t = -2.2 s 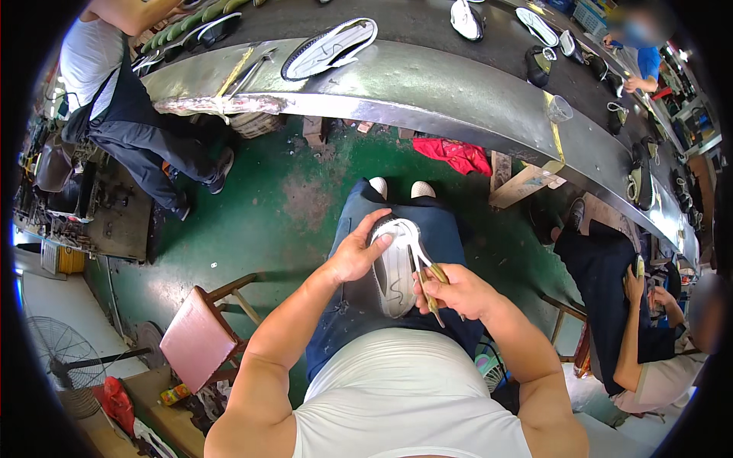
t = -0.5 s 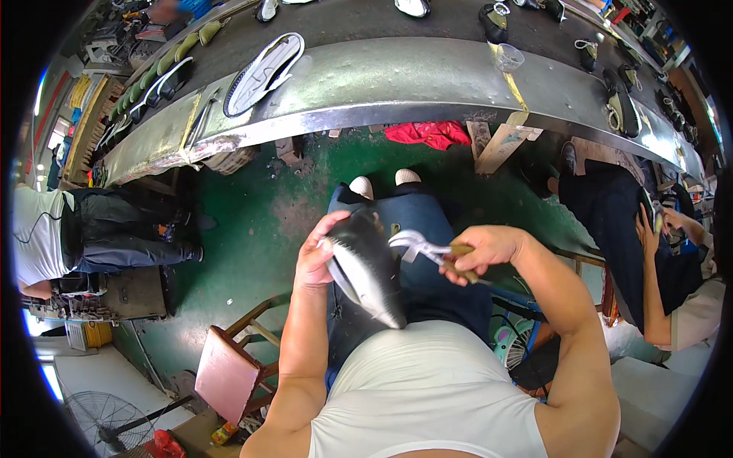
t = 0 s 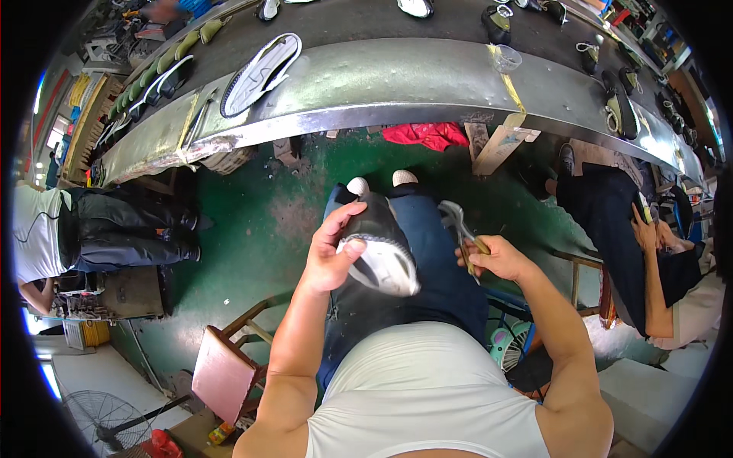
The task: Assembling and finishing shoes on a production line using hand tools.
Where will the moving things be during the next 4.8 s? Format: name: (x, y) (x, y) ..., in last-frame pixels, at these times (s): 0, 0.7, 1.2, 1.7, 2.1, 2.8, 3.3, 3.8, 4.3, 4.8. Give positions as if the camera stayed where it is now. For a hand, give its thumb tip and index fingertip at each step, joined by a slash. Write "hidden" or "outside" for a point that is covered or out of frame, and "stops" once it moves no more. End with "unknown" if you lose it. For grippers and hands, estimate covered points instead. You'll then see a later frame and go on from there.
metal lasting pliers: (465, 237) (448, 303) (430, 247) (432, 226) (436, 259) (433, 280) (423, 292) (443, 265) (429, 242) (453, 258)
black shoe with white insole: (378, 250) (396, 277) (397, 273) (395, 236) (403, 260) (414, 261) (411, 255) (416, 253) (414, 252) (401, 249)
left hand: (364, 244)/(362, 208) (404, 315)/(410, 301) (407, 305)/(396, 267) (396, 243)/(377, 211) (381, 265)/(391, 255) (400, 301)/(387, 255) (378, 259)/(383, 251) (402, 275)/(406, 249) (409, 287)/(412, 254) (382, 285)/(369, 239)
right hand: (470, 256)/(462, 248) (416, 291)/(423, 279) (409, 266)/(414, 250) (415, 235)/(422, 241) (422, 274)/(416, 270) (453, 287)/(442, 268) (441, 303)/(440, 292) (456, 276)/(459, 268) (434, 261)/(447, 260) (450, 280)/(448, 271)

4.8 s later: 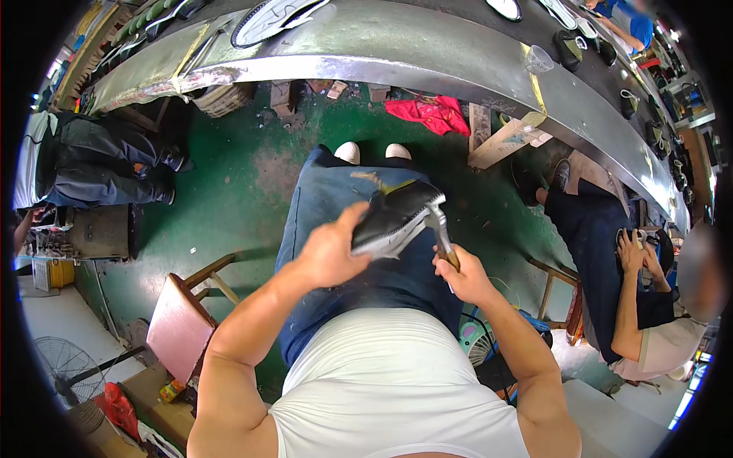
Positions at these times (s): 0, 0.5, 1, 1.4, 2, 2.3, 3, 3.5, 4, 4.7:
metal lasting pliers: (443, 240) (434, 253) (421, 245) (411, 238) (401, 235) (418, 239) (424, 202) (406, 237) (423, 229) (437, 228)
black shoe with white insole: (395, 220) (402, 231) (401, 233) (395, 224) (394, 221) (396, 224) (394, 224) (396, 227) (385, 222) outside
left hand: (368, 255)/(362, 202) (393, 239)/(389, 212) (376, 231)/(381, 221) (388, 224)/(380, 205) (384, 227)/(382, 192) (386, 227)/(394, 198) (389, 229)/(400, 203) (391, 240)/(371, 202) (371, 248)/(365, 212) outside
right hand: (437, 263)/(436, 253) (443, 282)/(439, 265) (435, 265)/(443, 258) (417, 263)/(418, 255) (397, 251)/(398, 253) (419, 251)/(408, 255) (427, 214)/(430, 226) (414, 242)/(424, 244) (427, 243)/(428, 251) (443, 232)/(428, 244)

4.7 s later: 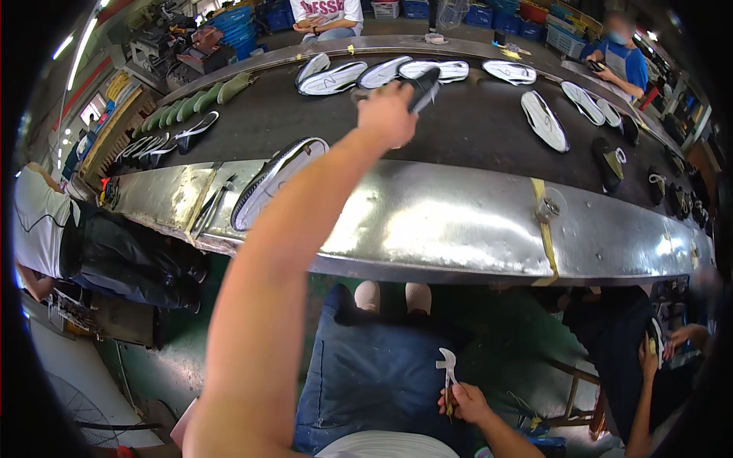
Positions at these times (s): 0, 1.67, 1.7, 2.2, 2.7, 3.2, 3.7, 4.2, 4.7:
metal lasting pliers: (449, 380) (400, 350) (396, 352) (403, 367) (366, 405) (361, 386) (356, 381) (395, 405) (432, 411)
black shoe with white insole: (412, 92) (401, 175) stops
black shoe with white insole: (275, 181) (391, 403) (392, 403) (345, 401) (342, 405) (347, 400) (344, 396) (358, 399) (397, 393)
left hand: (412, 122)/(405, 93) (364, 339)/(373, 353) (357, 333)/(370, 345) (344, 392)/(337, 352) (327, 385)/(329, 358) (330, 368)/(336, 349) (328, 374)/(333, 348) (344, 406)/(341, 375) (385, 414)/(383, 377)
right hand: (454, 385)/(441, 395) (394, 377)/(404, 368) (390, 379)/(400, 370) (390, 386)/(390, 376) (364, 423)/(365, 417) (374, 405)/(383, 400) (354, 391)/(374, 393) (377, 412)/(388, 400) (437, 430)/(435, 414)

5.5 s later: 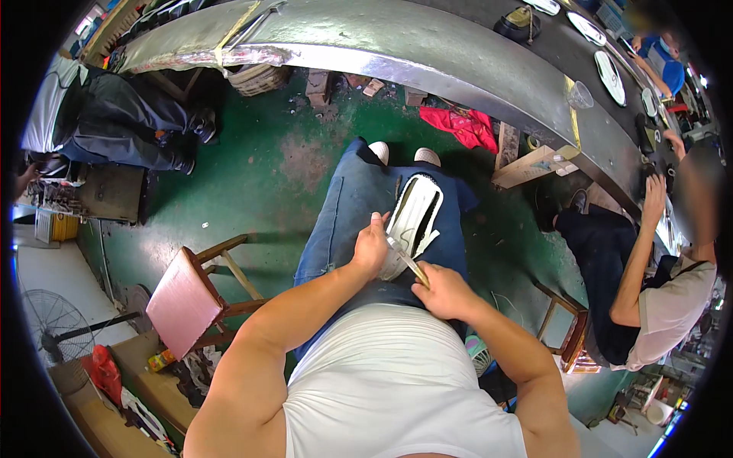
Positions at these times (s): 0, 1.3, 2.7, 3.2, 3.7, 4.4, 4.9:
metal lasting pliers: (410, 263) (431, 222) (445, 249) (432, 234) (435, 235) (440, 242) (467, 212)
left hand: (376, 213)/(391, 217) (397, 240)/(386, 213) (408, 228)/(404, 214) (400, 207)/(410, 212) (423, 205)/(422, 201) (423, 206)/(415, 204) (435, 210)/(413, 207)
right hand: (417, 285)/(424, 276) (436, 243)/(442, 246) (452, 275)/(451, 268) (440, 255)/(449, 255) (430, 252)/(426, 262) (435, 251)/(434, 261) (468, 229)/(466, 244)

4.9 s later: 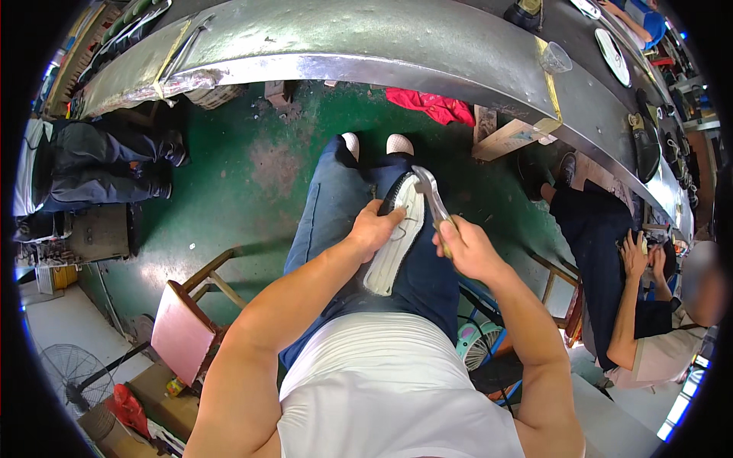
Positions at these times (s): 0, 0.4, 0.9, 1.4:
metal lasting pliers: (438, 208) (423, 212) (413, 266) (415, 283)
left hand: (404, 208)/(383, 205) (404, 216)/(381, 207) (404, 219)/(377, 210) (398, 243)/(380, 207)
right hand: (440, 227)/(441, 242) (429, 229)/(442, 237) (426, 283)/(428, 270) (435, 296)/(440, 290)

